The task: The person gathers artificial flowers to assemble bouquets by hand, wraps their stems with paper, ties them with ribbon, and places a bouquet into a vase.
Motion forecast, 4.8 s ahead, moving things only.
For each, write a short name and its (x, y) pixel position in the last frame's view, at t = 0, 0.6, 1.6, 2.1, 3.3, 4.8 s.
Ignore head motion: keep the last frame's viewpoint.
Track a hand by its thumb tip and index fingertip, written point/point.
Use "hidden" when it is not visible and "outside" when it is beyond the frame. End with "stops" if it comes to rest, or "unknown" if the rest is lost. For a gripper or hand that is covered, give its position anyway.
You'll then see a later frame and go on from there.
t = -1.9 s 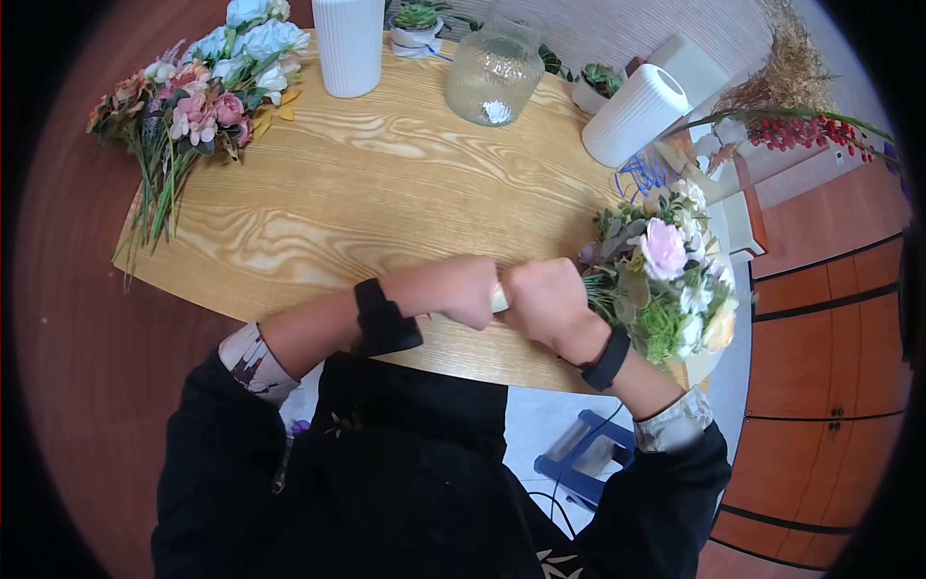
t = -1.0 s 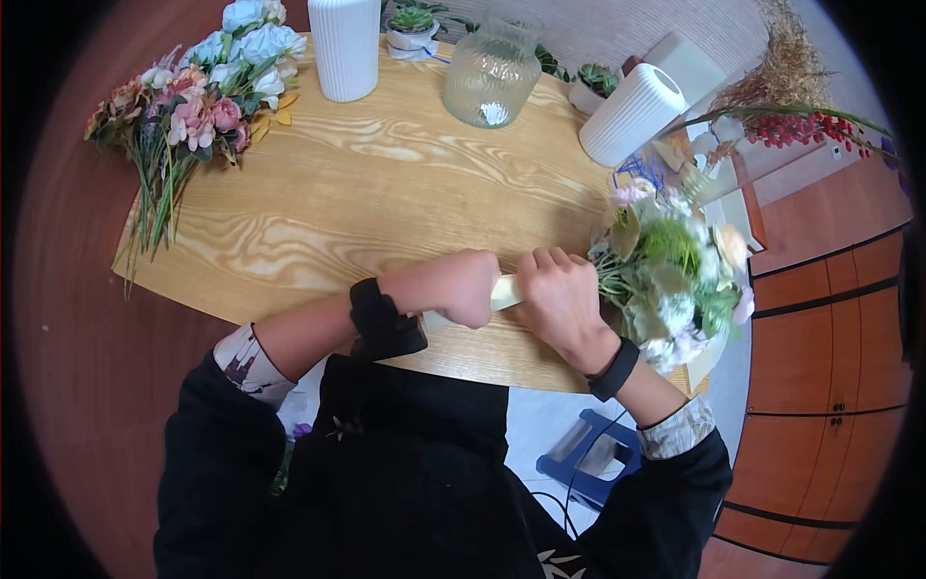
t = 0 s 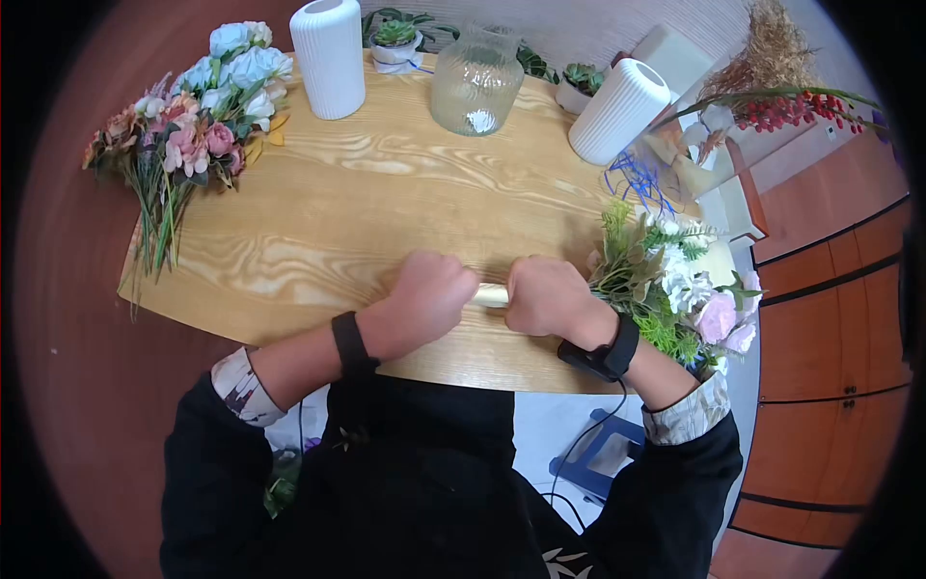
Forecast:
pastel flower bouquet with paper-wrapped stems: (651, 289) (649, 278) (656, 279) (646, 282) (634, 278) (651, 142)
left hand: (455, 298)/(453, 297) (475, 320)/(473, 316) (455, 296)/(457, 295) (453, 298)/(453, 290) (467, 288)/(465, 287) (508, 374)/(500, 361)
right hand: (521, 313)/(522, 309) (507, 309)/(520, 299) (575, 287)/(575, 277) (544, 298)/(542, 257) (521, 299)/(530, 295) (548, 301)/(501, 296)

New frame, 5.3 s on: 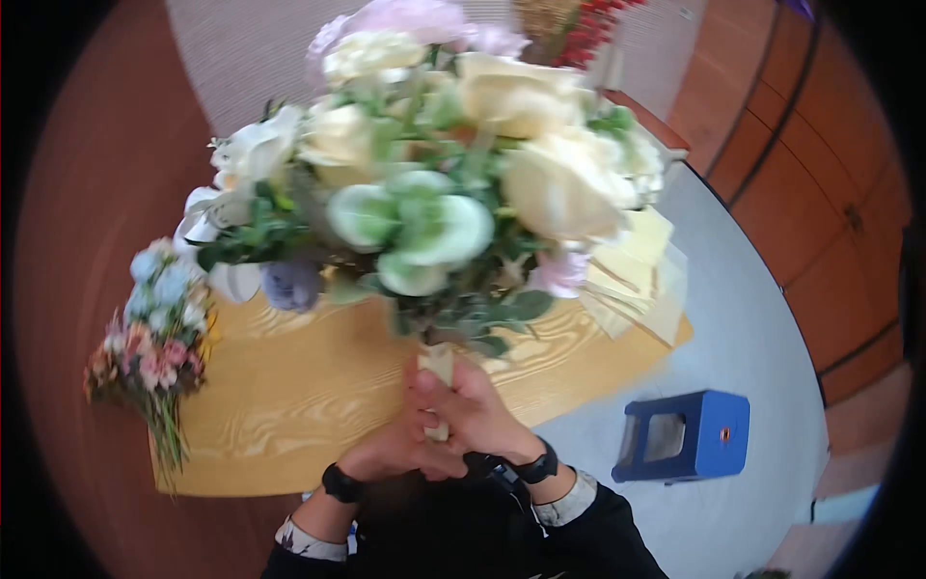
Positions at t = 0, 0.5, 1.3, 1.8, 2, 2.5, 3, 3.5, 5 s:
pastel flower bouquet with paper-wrapped stems: (434, 210) (694, 300) (643, 284) (608, 273) (625, 274) (623, 264) (396, 311) (370, 325) (365, 316)
thin blue ribbon: hidden hidden (519, 202) (390, 268) (416, 339) (442, 360) (480, 408) (461, 394) (449, 379)
left hand: (464, 464)/(464, 440) (473, 249)/(474, 249) (515, 196)/(509, 202) (303, 304)/(306, 304) (289, 394)/(292, 389) (431, 373)/(433, 359) (462, 423)/(464, 437) (432, 421)/(438, 437) (398, 428)/(410, 416)
right hand: (420, 377)/(410, 380) (634, 383)/(617, 391) unknown

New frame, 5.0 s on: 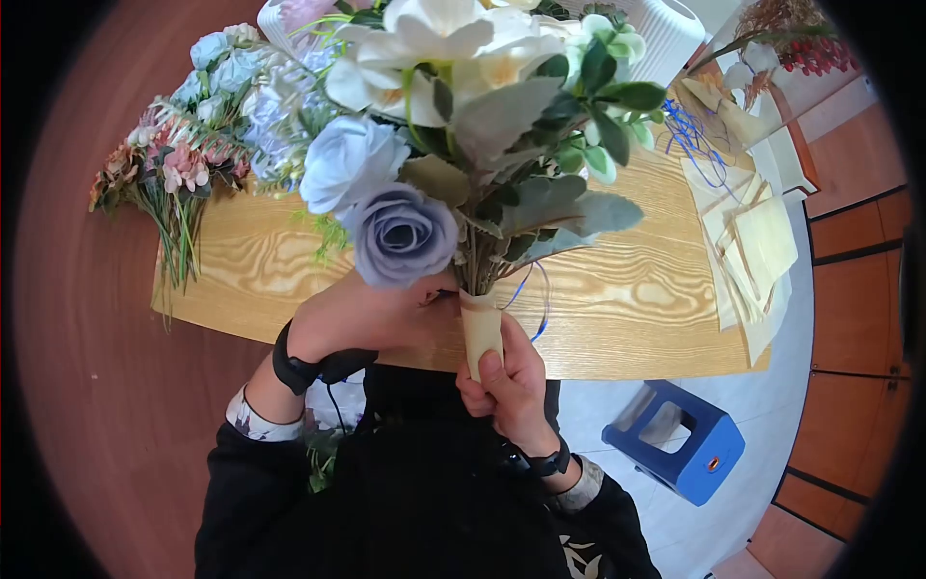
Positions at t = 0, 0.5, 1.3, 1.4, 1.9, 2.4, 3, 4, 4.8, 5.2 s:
pastel flower bouquet with paper-wrapped stems: (463, 152) (478, 147) (507, 167) (492, 161) (487, 166) (507, 162) (488, 155) (443, 178) (454, 166) (517, 163)
thin blue ribbon: (532, 272) (520, 304) (410, 304) (432, 311) (549, 346) (484, 339) (537, 354) (556, 344) (524, 354) (512, 346)
left hand: (445, 307)/(464, 297) (442, 343)/(453, 334) (443, 297)/(438, 289) (458, 288)/(461, 279) (451, 334)/(468, 321) (434, 326)/(445, 326) (497, 378)/(502, 390) (415, 342)/(435, 330) (480, 266)/(515, 277) (428, 332)/(417, 318)
right hand: (493, 346)/(478, 304) (504, 352)/(460, 332) (525, 367)/(479, 364) (517, 370)/(472, 357) (515, 373)/(499, 302) (522, 357)/(500, 312) (497, 343)/(491, 332) (508, 347)/(468, 363) (496, 349)/(458, 365) (514, 337)/(485, 350)

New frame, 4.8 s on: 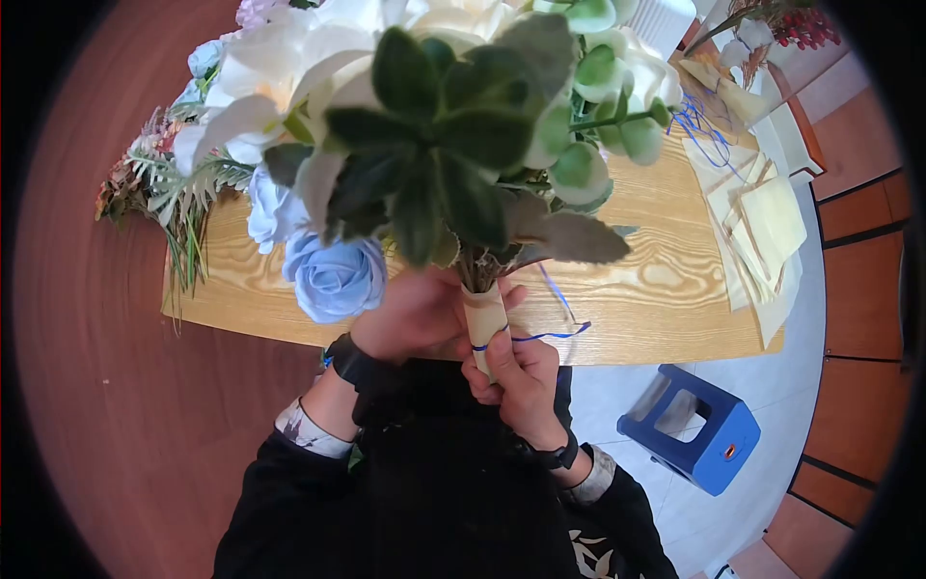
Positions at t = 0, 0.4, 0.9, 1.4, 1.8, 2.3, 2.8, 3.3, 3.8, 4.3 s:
pastel flower bouquet with paper-wrapped stems: (449, 152) (511, 146) (481, 154) (471, 148) (447, 163) (508, 157) (458, 161) (441, 157) (516, 150) (492, 152)
thin blue ribbon: (528, 337) (515, 330) (597, 336) (535, 337) (521, 345) (504, 326) (594, 333) (498, 340) (509, 328) (572, 340)
left hand: (481, 250)/(517, 260) (429, 317)/(418, 304) (550, 335)/(577, 325) (464, 325)/(479, 309) (493, 283)/(512, 295) (439, 301)/(428, 309) (550, 340)/(570, 328) (505, 302)/(528, 297) (455, 289)/(450, 290) (544, 342)/(557, 329)
right hand: (499, 332)/(462, 352) (517, 320)/(489, 335) (530, 325)/(502, 337) (512, 330)/(482, 346) (500, 338)/(466, 359) (520, 317)/(493, 335) (500, 331)/(486, 335) (502, 333)/(470, 359) (525, 317)/(492, 338) (511, 331)/(492, 335)

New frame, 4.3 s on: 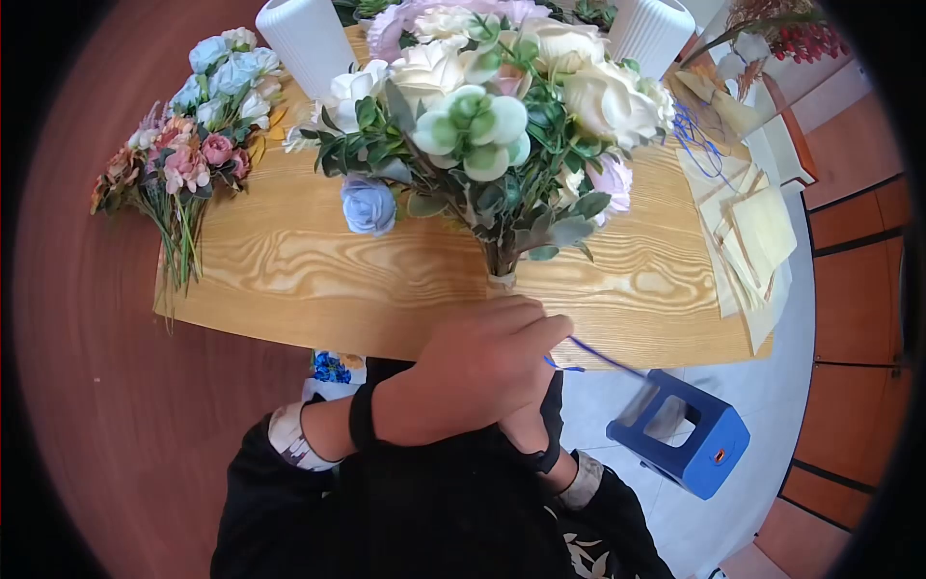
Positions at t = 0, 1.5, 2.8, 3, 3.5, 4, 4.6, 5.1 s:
pastel flower bouquet with paper-wrapped stems: (492, 159) (487, 160) (443, 196) (442, 199) (439, 199) (442, 191) (448, 193) (442, 199)
thin blue ribbon: (567, 345) (481, 317) (462, 377) (453, 346) (444, 345) (452, 338) (453, 362) (457, 359)
left hand: (541, 346)/(554, 334) (466, 315)/(467, 305) (457, 365)/(456, 354) (456, 355)/(454, 346) (450, 348)/(445, 338) (450, 361)/(449, 348) (439, 362)/(447, 349) (434, 378)/(437, 365)
right hand: (507, 335)/(488, 339) (497, 312)/(462, 330) (442, 375)/(438, 350) (453, 365)/(453, 330) (463, 350)/(461, 333) (463, 343)/(460, 342) (464, 352)/(464, 345) (479, 358)/(475, 357)

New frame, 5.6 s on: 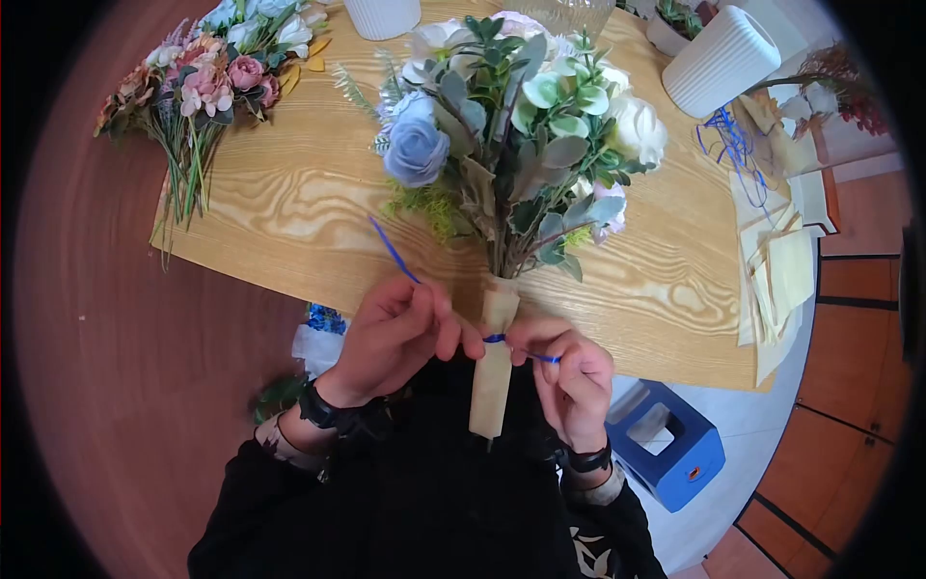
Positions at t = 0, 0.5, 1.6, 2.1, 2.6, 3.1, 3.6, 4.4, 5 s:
thin blue ribbon: (495, 339) (484, 346) (503, 338) (488, 343) (507, 344) (491, 337) (485, 333) (475, 325) (475, 344)
left hand: (420, 299)/(442, 314) (445, 291)/(451, 317) (480, 346)/(500, 315) (487, 338)/(493, 340) (485, 342)/(499, 336) (483, 347)/(482, 340) (471, 327)/(477, 321) (457, 343)/(460, 337) (466, 344)/(467, 335)
right hand: (574, 345)/(544, 363) (576, 317)/(556, 355) (577, 315)/(550, 345) (569, 320)/(547, 353) (541, 379)/(530, 393) (498, 346)/(515, 315) (482, 351)/(492, 328) (481, 334)/(483, 327) (484, 337)/(490, 333)

